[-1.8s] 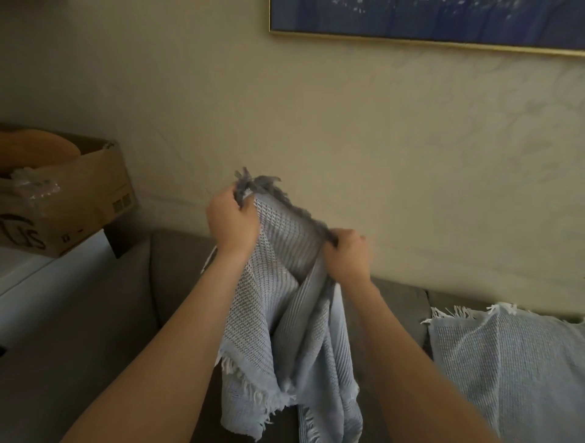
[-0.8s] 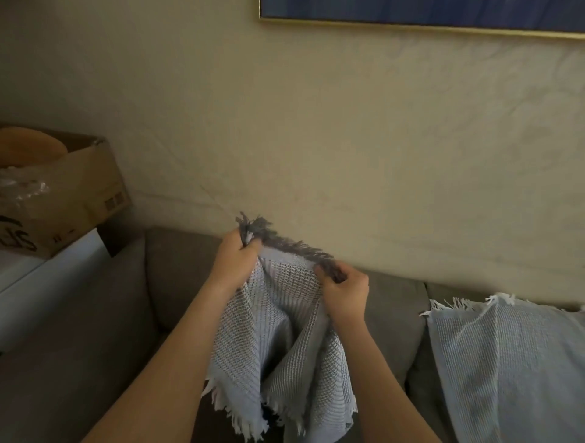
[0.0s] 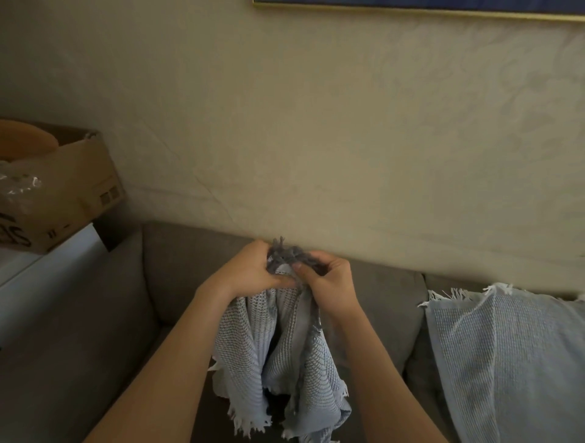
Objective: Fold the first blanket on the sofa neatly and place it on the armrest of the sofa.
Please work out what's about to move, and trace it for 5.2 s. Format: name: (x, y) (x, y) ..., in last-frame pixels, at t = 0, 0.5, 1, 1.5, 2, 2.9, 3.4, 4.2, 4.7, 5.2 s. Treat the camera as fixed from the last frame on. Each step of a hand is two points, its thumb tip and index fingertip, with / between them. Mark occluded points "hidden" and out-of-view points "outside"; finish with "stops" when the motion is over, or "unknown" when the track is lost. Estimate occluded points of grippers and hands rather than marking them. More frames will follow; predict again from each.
grey knitted fringed blanket: (279, 343) (264, 318) (257, 298) (267, 308) (272, 307) (268, 324) (264, 325) (263, 322) (263, 328) (259, 329)
left hand: (298, 281)/(297, 264) (272, 219)/(255, 214) (270, 186)/(248, 177) (275, 206)/(248, 203) (251, 200)/(230, 208) (270, 208)/(254, 213) (275, 212)/(257, 217) (260, 206)/(246, 215) (264, 210)/(251, 217) (265, 211)/(253, 213)
right hand: (296, 266)/(293, 258) (294, 280)/(286, 275) (289, 224)/(286, 225) (304, 229)/(305, 233) (348, 288)/(349, 291) (300, 288)/(300, 278) (282, 288)/(292, 286) (278, 339)/(297, 356) (284, 314)/(294, 329) (278, 313)/(281, 325)

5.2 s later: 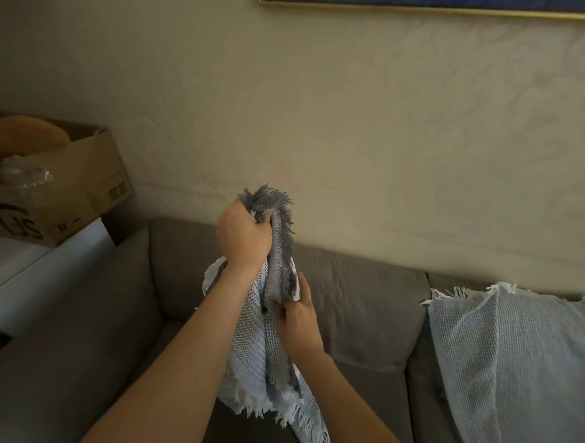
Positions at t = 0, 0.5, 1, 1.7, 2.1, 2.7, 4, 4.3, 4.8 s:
grey knitted fringed blanket: (262, 320) (270, 319) (300, 311) (290, 308) (295, 312) (301, 328) (296, 336) (288, 322) (273, 305)
left hand: (270, 204)/(259, 207) (273, 207)/(260, 211) (267, 219)/(256, 218) (245, 203)/(240, 197) (236, 222)/(238, 213) (237, 260)/(233, 253) (315, 272)/(300, 275) (275, 228)/(281, 235) (249, 215)/(256, 223)
right hand: (281, 305)/(284, 317) (306, 299)/(306, 312) (374, 271)/(362, 264) (338, 296)/(340, 294) (356, 281)/(352, 287) (372, 264)/(368, 264) (333, 245)/(332, 251) (334, 279)/(337, 281) (317, 294)/(335, 300)

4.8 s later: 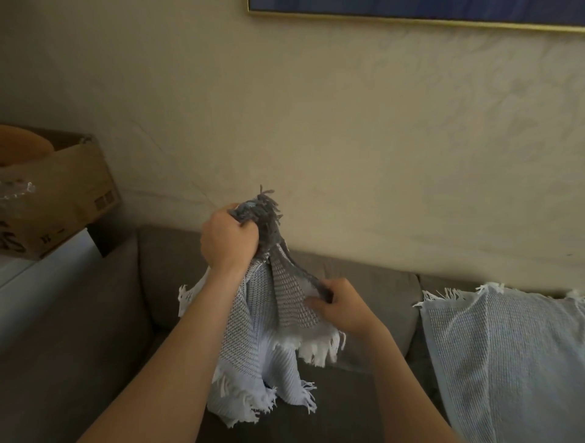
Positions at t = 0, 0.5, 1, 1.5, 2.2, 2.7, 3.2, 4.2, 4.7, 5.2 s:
grey knitted fringed blanket: (267, 315) (284, 327) (297, 356) (302, 371) (302, 362) (303, 364) (312, 349) (304, 358) (294, 360) (303, 369)
left hand: (241, 224)/(248, 232) (254, 239)/(246, 256) (282, 273)/(275, 283) (315, 295)/(301, 300) (301, 283)/(299, 292) (290, 315)/(280, 311) (277, 282)/(260, 302) (264, 291)/(266, 299) (214, 279)/(221, 282) (308, 294)/(300, 281)
right hand: (312, 302)/(329, 307) (316, 264)/(332, 283) (336, 258)/(343, 241) (317, 314)/(329, 315) (295, 301)/(303, 254) (333, 290)/(347, 296) (359, 270)/(369, 272) (323, 282)/(326, 291) (367, 287)/(363, 303) (328, 290)/(324, 310)

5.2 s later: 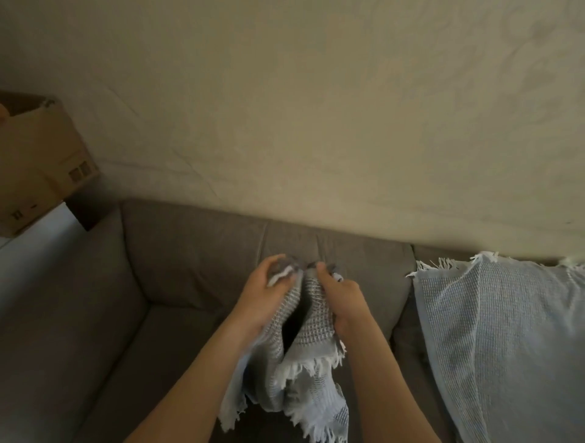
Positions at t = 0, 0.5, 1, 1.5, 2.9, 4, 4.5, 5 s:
grey knitted fringed blanket: (291, 347) (287, 357) (292, 345) (291, 344) (282, 364) (299, 341) (271, 280) (269, 276)
left hand: (296, 271)/(288, 257) (289, 285)/(289, 300) (266, 261)/(265, 276) (244, 270)/(246, 290) (288, 268)/(292, 285) (280, 309)/(280, 315) (246, 182)/(233, 193) (217, 203)/(224, 198)
right hand: (318, 266)/(314, 286) (295, 284)/(301, 291) (311, 292)/(337, 308) (356, 259)/(344, 269) (278, 297)/(285, 296) (324, 251)/(322, 259) (312, 211)/(347, 178) (347, 195)/(333, 187)

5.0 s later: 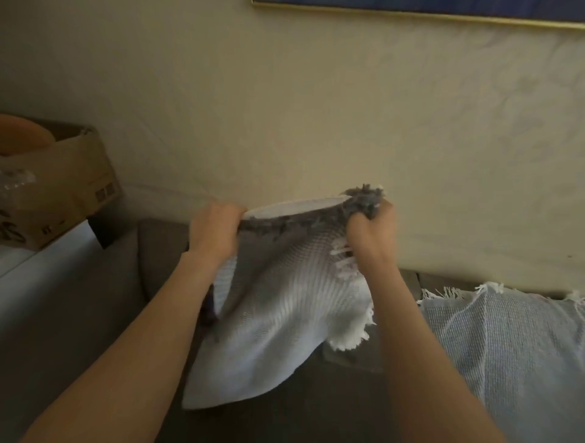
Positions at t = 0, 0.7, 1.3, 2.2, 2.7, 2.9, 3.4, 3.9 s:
grey knitted fringed blanket: (283, 292) (290, 315) (293, 296) (312, 323) (322, 313) (316, 314) (283, 299) (257, 294)
left hand: (239, 224)/(245, 220) (251, 240)/(260, 232) (224, 206)/(242, 206) (260, 285)/(265, 282) (293, 261)/(295, 254) (280, 237)/(293, 235) (245, 207)/(260, 197) (237, 207)/(253, 186)
right hand: (356, 221)/(343, 213) (346, 270)/(339, 258) (333, 252)/(341, 248) (341, 224)/(343, 223) (335, 219)/(339, 223) (334, 221)/(341, 226) (330, 258)/(323, 224) (305, 264)/(304, 263)

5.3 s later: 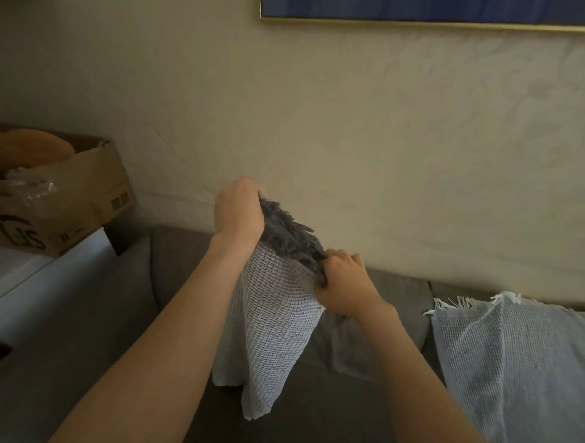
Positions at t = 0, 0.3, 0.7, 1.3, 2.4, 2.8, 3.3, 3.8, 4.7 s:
grey knitted fringed blanket: (271, 306) (279, 303) (293, 305) (316, 319) (305, 310) (290, 300) (303, 312) (314, 351) (283, 339)
left hand: (244, 202)/(262, 200) (253, 196)/(270, 197) (261, 200)/(267, 212) (274, 231)/(271, 237) (335, 239)/(333, 228) (306, 193)/(294, 195) (252, 226)/(241, 235) (283, 299)/(293, 323) (262, 274)/(266, 280)
right hand: (322, 281)/(329, 285) (339, 263)/(346, 269) (349, 242)/(349, 247) (323, 263)/(326, 252) (323, 272)/(320, 251) (320, 301)/(323, 301) (323, 272)/(313, 258) (353, 262)/(347, 258) (345, 302)/(358, 291)

